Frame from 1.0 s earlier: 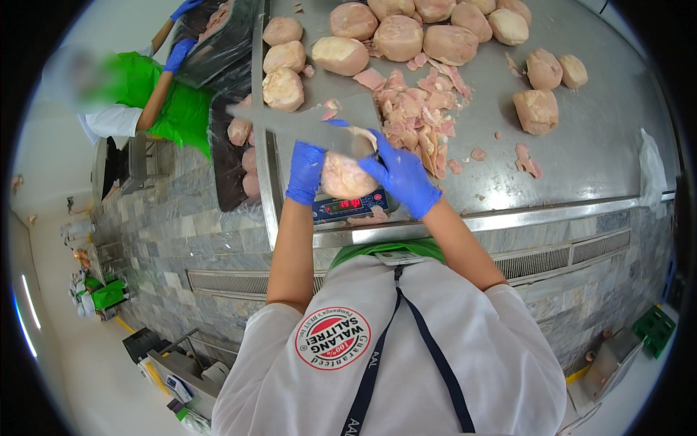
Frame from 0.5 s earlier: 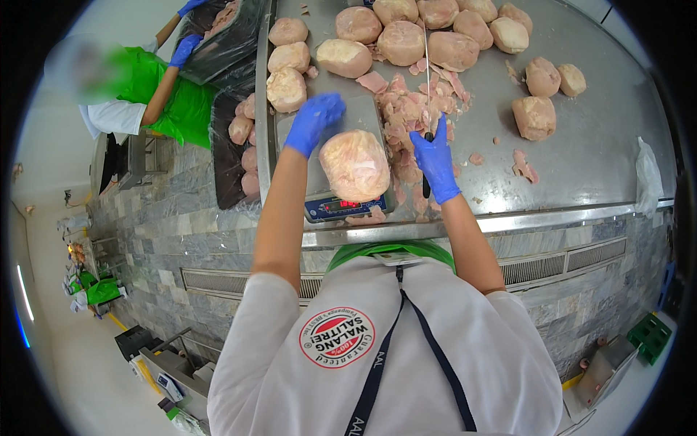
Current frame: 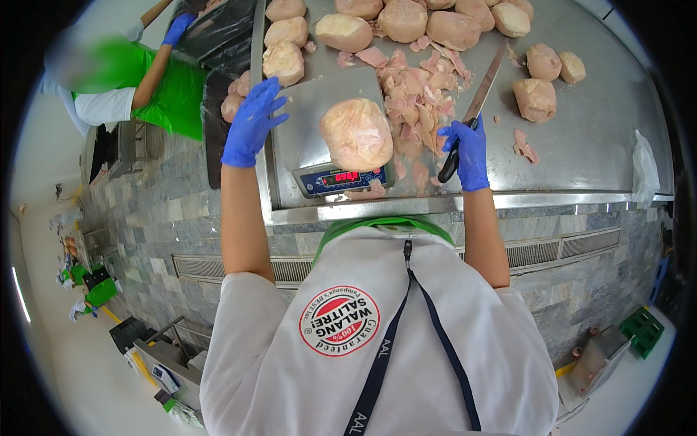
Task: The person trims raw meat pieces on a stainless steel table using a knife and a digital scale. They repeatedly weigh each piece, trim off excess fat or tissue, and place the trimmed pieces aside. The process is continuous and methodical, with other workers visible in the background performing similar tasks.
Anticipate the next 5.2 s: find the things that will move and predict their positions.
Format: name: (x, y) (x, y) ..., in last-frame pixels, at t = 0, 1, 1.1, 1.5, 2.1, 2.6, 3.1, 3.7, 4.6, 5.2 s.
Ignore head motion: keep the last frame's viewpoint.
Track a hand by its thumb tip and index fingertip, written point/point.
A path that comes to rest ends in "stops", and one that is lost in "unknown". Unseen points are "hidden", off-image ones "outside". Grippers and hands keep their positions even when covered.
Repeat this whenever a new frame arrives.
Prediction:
large black-handled knife: (473, 112) (372, 87) (347, 75) (330, 136) (317, 107) (298, 106) (316, 127) (303, 118) (282, 102) (279, 140)
large round meat chunk: (356, 135) (335, 129) (339, 127) (342, 116) (330, 103) (340, 109) (341, 108) (326, 106) (335, 113) (316, 117)
left hand: (268, 91)/(275, 81) (343, 150)/(299, 104) (346, 149)/(307, 102) (321, 108)/(307, 92) (326, 120)/(305, 78) (335, 115)/(337, 73) (330, 94)/(331, 70) (341, 136)/(307, 81) (340, 129)/(327, 77) (301, 121)/(302, 98)
right hand: (451, 122)/(459, 110) (381, 116)/(394, 68) (388, 124)/(399, 75) (396, 161)/(407, 115) (384, 119)/(386, 76) (373, 107)/(359, 75) (387, 127)/(373, 86) (370, 135)/(372, 87) (360, 120)/(352, 77) (365, 133)/(346, 94)

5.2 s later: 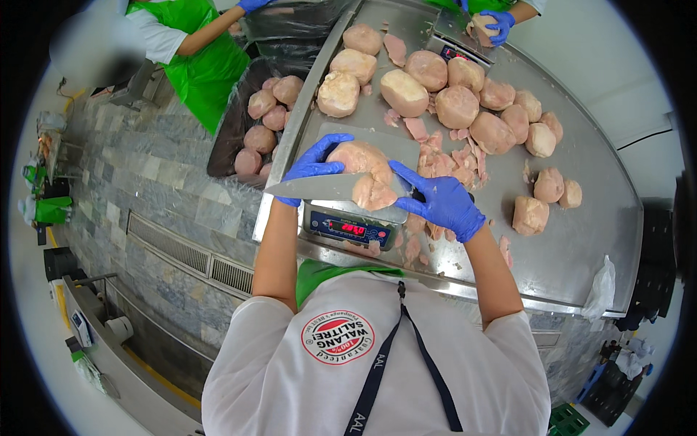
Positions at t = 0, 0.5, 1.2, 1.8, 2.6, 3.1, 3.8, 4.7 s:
large black-handled knife: (338, 186) (319, 179) (341, 129) (361, 144) (377, 128) (475, 190) (476, 215) (476, 215)
large round meat chunk: (357, 167) (354, 161) (369, 176) (379, 183) (389, 180) (383, 175) (337, 176) hidden
thin ring-shaped meat slice: (374, 193) (356, 185) (369, 146) (386, 159) (405, 147) hidden hidden hidden
left hand: (343, 164)/(350, 141) (334, 129)/(351, 132) (372, 174)/(364, 150) (382, 193)/(366, 173) (374, 205)/(386, 147) (326, 174)/(304, 121) (329, 189)/(323, 159) (283, 200)/(266, 186)
right hand: (397, 205)/(394, 161) (378, 201)/(380, 155) (375, 176)/(401, 140) (402, 190)/(415, 156) (403, 158)/(400, 143) (471, 213)/(495, 205) (333, 173)/(348, 136) (434, 232)/(420, 223)

